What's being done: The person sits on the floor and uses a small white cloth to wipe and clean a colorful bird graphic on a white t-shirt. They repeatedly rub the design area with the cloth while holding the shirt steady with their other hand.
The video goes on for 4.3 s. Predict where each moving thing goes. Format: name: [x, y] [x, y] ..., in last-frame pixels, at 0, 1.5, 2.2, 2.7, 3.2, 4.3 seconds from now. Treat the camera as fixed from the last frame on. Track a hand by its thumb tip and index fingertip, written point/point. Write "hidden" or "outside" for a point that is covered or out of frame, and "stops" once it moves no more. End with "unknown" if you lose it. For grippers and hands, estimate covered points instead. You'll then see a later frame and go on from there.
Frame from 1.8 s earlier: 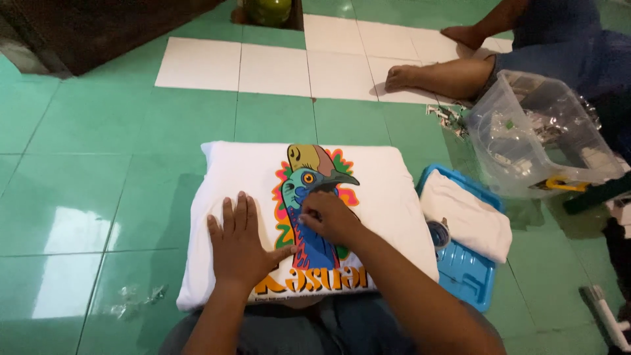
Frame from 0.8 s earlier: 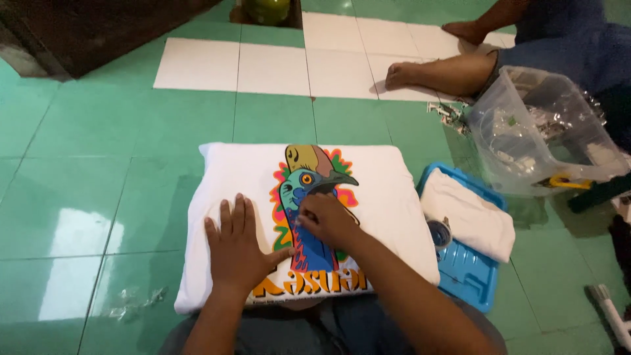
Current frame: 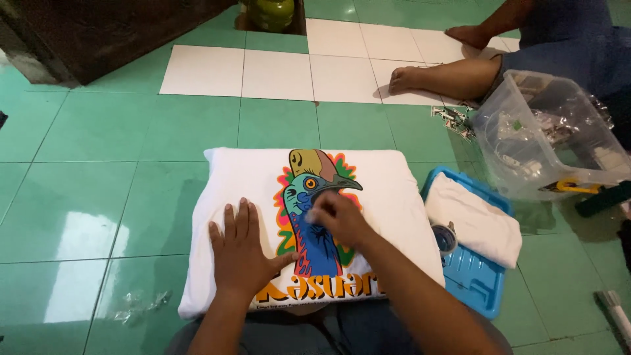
small translucent white wipe (tape-like piece): [312, 216] [304, 227] [308, 218] [312, 213] [309, 216] [300, 226]
right hand: [309, 215]/[315, 214] [301, 225]/[307, 226] [310, 214]/[311, 215] [316, 208]/[315, 210] [312, 209]/[310, 213] [299, 226]/[308, 226]

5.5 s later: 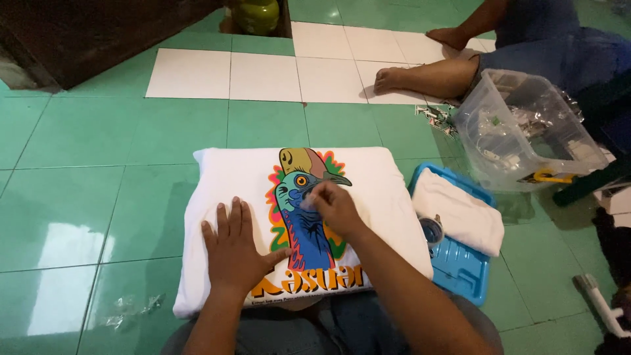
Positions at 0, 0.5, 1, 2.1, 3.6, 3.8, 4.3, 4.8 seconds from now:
small translucent white wipe (tape-like piece): [307, 203] [322, 189] [300, 212] [293, 219] [304, 208] [293, 223] [311, 198] [310, 200]
right hand: [311, 196]/[311, 199] [322, 186]/[326, 191] [302, 210]/[301, 210] [293, 219]/[298, 218] [303, 204]/[306, 206] [293, 220]/[301, 221] [313, 199]/[312, 202] [311, 195]/[309, 196]

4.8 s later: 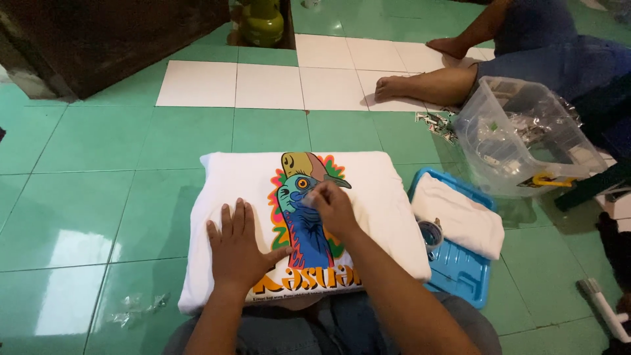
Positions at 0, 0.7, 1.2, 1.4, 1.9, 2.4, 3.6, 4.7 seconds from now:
small translucent white wipe (tape-like piece): [310, 199] [294, 223] [304, 229] [304, 229] [304, 244] [320, 218] [338, 238] [250, 237]
left hand: [293, 247]/[249, 207] [292, 249]/[249, 207] [292, 250]/[252, 208] [301, 263]/[282, 213] [302, 281]/[286, 227] [301, 280]/[287, 229] [322, 264]/[309, 231] [243, 235]/[257, 237]
right hand: [310, 195]/[309, 195] [297, 222]/[300, 218] [304, 226]/[306, 224] [305, 227]/[306, 225] [303, 245]/[306, 244] [325, 212]/[323, 216] [338, 234]/[337, 236] [346, 237]/[333, 231]

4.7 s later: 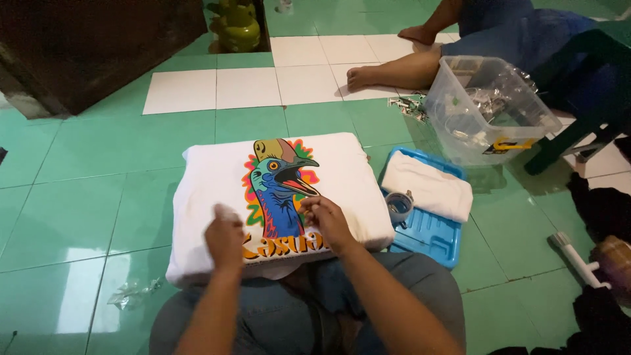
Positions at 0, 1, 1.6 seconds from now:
left hand: [219, 211]/[232, 212] [105, 290]/[95, 272] [183, 228]/[176, 235]
right hand: [314, 207]/[302, 202] [303, 216]/[295, 215] [338, 198]/[334, 198]

